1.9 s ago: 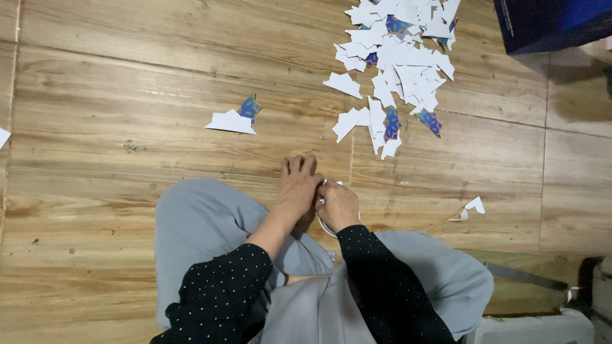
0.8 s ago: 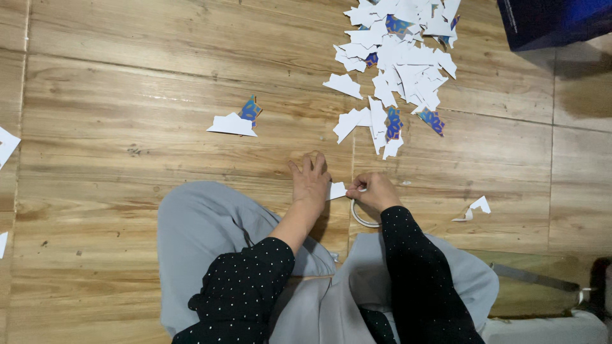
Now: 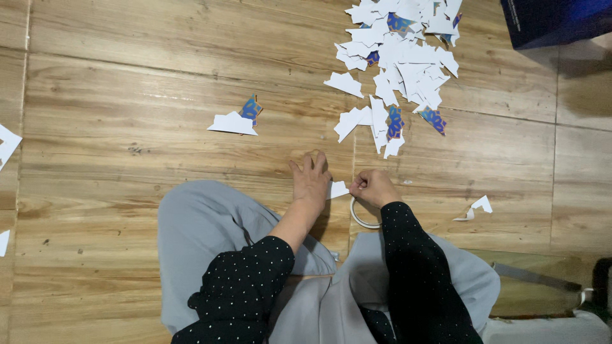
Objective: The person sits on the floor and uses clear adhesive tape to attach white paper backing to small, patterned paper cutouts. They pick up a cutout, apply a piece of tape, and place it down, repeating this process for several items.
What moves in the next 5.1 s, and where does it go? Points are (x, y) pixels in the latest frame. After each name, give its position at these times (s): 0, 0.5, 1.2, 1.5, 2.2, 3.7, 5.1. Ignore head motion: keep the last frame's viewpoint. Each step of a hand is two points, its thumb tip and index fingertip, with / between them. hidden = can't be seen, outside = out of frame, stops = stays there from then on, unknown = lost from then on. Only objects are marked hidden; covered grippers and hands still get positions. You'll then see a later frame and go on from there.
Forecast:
white tape roll: (367, 211) (369, 207) (370, 212) (387, 206) (390, 232) (354, 189) (351, 240)
white-backed paper cutout: (338, 189) (336, 189) (331, 191) (329, 190) (327, 191) (358, 104) (358, 104)
white-backed paper cutout: (232, 123) (232, 123) (232, 123) (232, 123) (232, 123) (313, 187) (324, 197)
blue patterned paper cutout: (250, 109) (250, 109) (250, 109) (250, 109) (250, 109) (307, 169) (334, 176)
left hand: (317, 183)/(326, 176) (316, 181)/(324, 176) (338, 209)/(344, 192) (336, 209)/(339, 197) (310, 205)/(316, 198) (306, 193)/(304, 174) (302, 181)/(316, 161)
right hand: (351, 192)/(354, 188) (351, 190)/(354, 188) (352, 192)/(355, 189) (353, 196)/(352, 189) (340, 225)/(332, 200) (345, 155)/(361, 129) (329, 227)/(329, 196)

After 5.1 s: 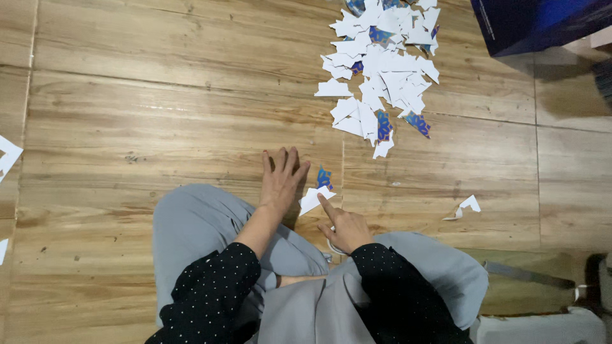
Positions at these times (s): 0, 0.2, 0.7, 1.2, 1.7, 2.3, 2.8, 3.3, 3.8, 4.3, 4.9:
white tape roll: (341, 240) (343, 240) (355, 235) (355, 233) (340, 229) (330, 224) (330, 223) (335, 226) (324, 221) stops
blue patterned paper cutout: (324, 179) (326, 180) (322, 177) (302, 173) (268, 152) stops
left hand: (293, 185)/(307, 165) (310, 197)/(328, 184) (303, 190)/(322, 173) (293, 184)/(296, 161) (300, 200)/(309, 195) (321, 214)/(316, 211) (319, 215)/(315, 211) (301, 197)/(297, 193) (300, 200)/(308, 188) stops
right hand: (320, 227)/(319, 198) (320, 227)/(319, 197) (317, 224)/(316, 193) (319, 221)/(313, 194) (325, 210)/(333, 200) (325, 211)/(326, 205) (328, 205)/(328, 203) (325, 211)/(326, 208) (309, 203)/(311, 199) stops

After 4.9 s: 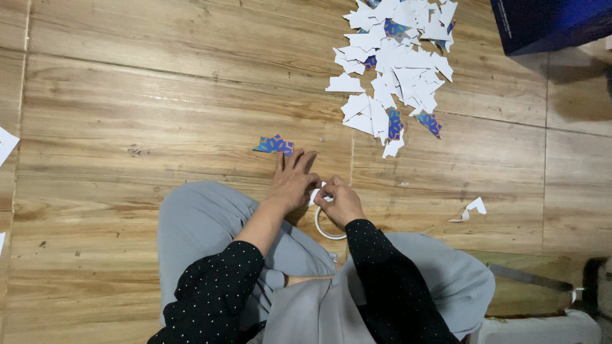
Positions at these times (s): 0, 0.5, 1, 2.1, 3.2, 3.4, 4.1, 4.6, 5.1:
white tape roll: (332, 222) (332, 222) (332, 223) (365, 216) (365, 216) (365, 217) (366, 217) (367, 217) (382, 211)
white-backed paper cutout: (317, 195) (317, 195) (319, 194) (329, 194) (330, 194) (330, 193) (333, 193) (326, 193) (326, 193)
left hand: (306, 199)/(317, 185) (308, 210)/(317, 187) (310, 202)/(316, 184) (314, 181)/(319, 179) (315, 181)/(318, 178) (315, 180)/(318, 178) (319, 186)/(321, 180) (338, 213)/(342, 199) (337, 215)/(340, 199)
right hand: (318, 201)/(319, 199) (317, 201)/(320, 200) (318, 202)/(319, 200) (347, 198)/(349, 193) (347, 196)/(352, 192) (346, 196)/(351, 192) (349, 197)/(353, 196) stops

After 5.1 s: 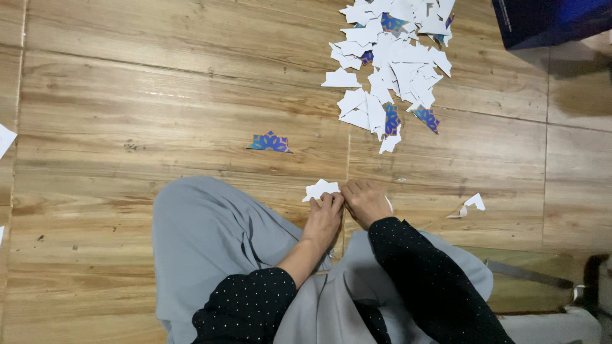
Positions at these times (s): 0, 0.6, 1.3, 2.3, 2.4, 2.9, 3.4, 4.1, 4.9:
white tape roll: (377, 208) (378, 242) (393, 190) (332, 223) (339, 220) (356, 213) (339, 245) (342, 234) (333, 227)
white-backed paper cutout: (321, 190) (320, 190) (353, 124) stops
blue patterned paper cutout: (270, 142) (270, 142) (293, 148) (320, 189) (315, 192) (324, 197) (325, 198) (326, 201) (312, 204)
left hand: (332, 212)/(335, 196) (330, 219)/(339, 191) (275, 171)/(285, 155) (312, 205)/(312, 197) (302, 188)/(303, 177) (314, 198)/(315, 187) (322, 205)/(318, 199) (305, 204)/(320, 194) (305, 203)/(316, 192)
right hand: (345, 198)/(346, 195) (355, 209)/(357, 185) (366, 155)/(386, 127) (323, 205)/(323, 201) (328, 202)/(329, 198) (348, 190)/(351, 187) (321, 219)/(325, 214) (340, 204)/(338, 209) (315, 211)/(316, 209)

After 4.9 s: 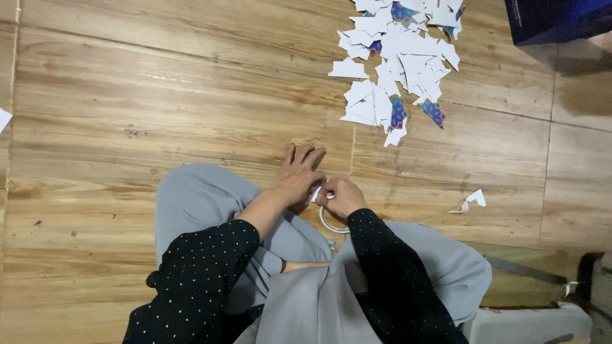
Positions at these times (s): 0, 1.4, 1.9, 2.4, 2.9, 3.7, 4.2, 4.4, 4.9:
white tape roll: (337, 217) (336, 213) (359, 207) (366, 209) (365, 210) (366, 210) (363, 217) (365, 219) (368, 214)
blue patterned paper cutout: (317, 194) (314, 194) (331, 191) (332, 190) (332, 189) (332, 190) (327, 192) stops
left hand: (309, 193)/(321, 182) (306, 202)/(322, 177) (320, 189)/(325, 174) (318, 180)/(325, 176) (315, 182)/(323, 178) (316, 181)/(324, 177) (337, 212)/(339, 199) (337, 219)/(340, 200) (338, 217)/(343, 197)
right hand: (319, 200)/(320, 199) (324, 195)/(317, 199) (338, 192)/(350, 192) (347, 192)/(351, 188) (348, 191)/(351, 189) (348, 191)/(352, 188) (347, 197)/(352, 195) stops

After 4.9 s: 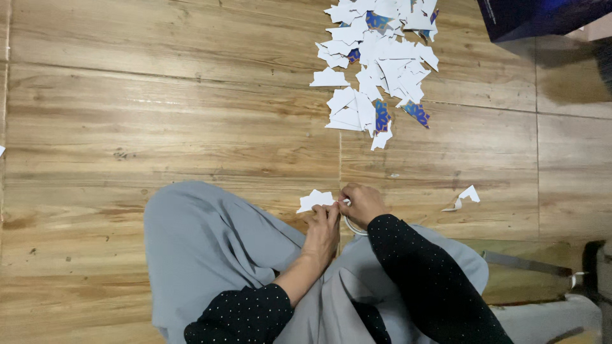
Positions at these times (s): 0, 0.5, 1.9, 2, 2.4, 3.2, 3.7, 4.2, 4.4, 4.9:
white tape roll: (359, 219) (391, 212) (353, 235) (358, 239) (351, 231) (356, 214) (353, 211) stops
blue patterned paper cutout: (316, 200) (316, 200) (323, 201) (323, 206) (333, 196) (336, 196) (337, 194) (337, 191) stops
left hand: (330, 224)/(333, 203) (329, 229)/(329, 208) (309, 213)/(314, 189) (311, 217)/(315, 192) (316, 197)/(318, 197) (322, 195)/(322, 187) (321, 195)/(321, 186) (323, 195)/(322, 174) (321, 191)/(320, 182) (319, 189)/(317, 184)
right hand: (339, 204)/(343, 201) (390, 167)/(401, 164) (322, 227)/(320, 220) (337, 211)/(338, 205) (334, 204)/(337, 192) (356, 191)/(361, 185) stops

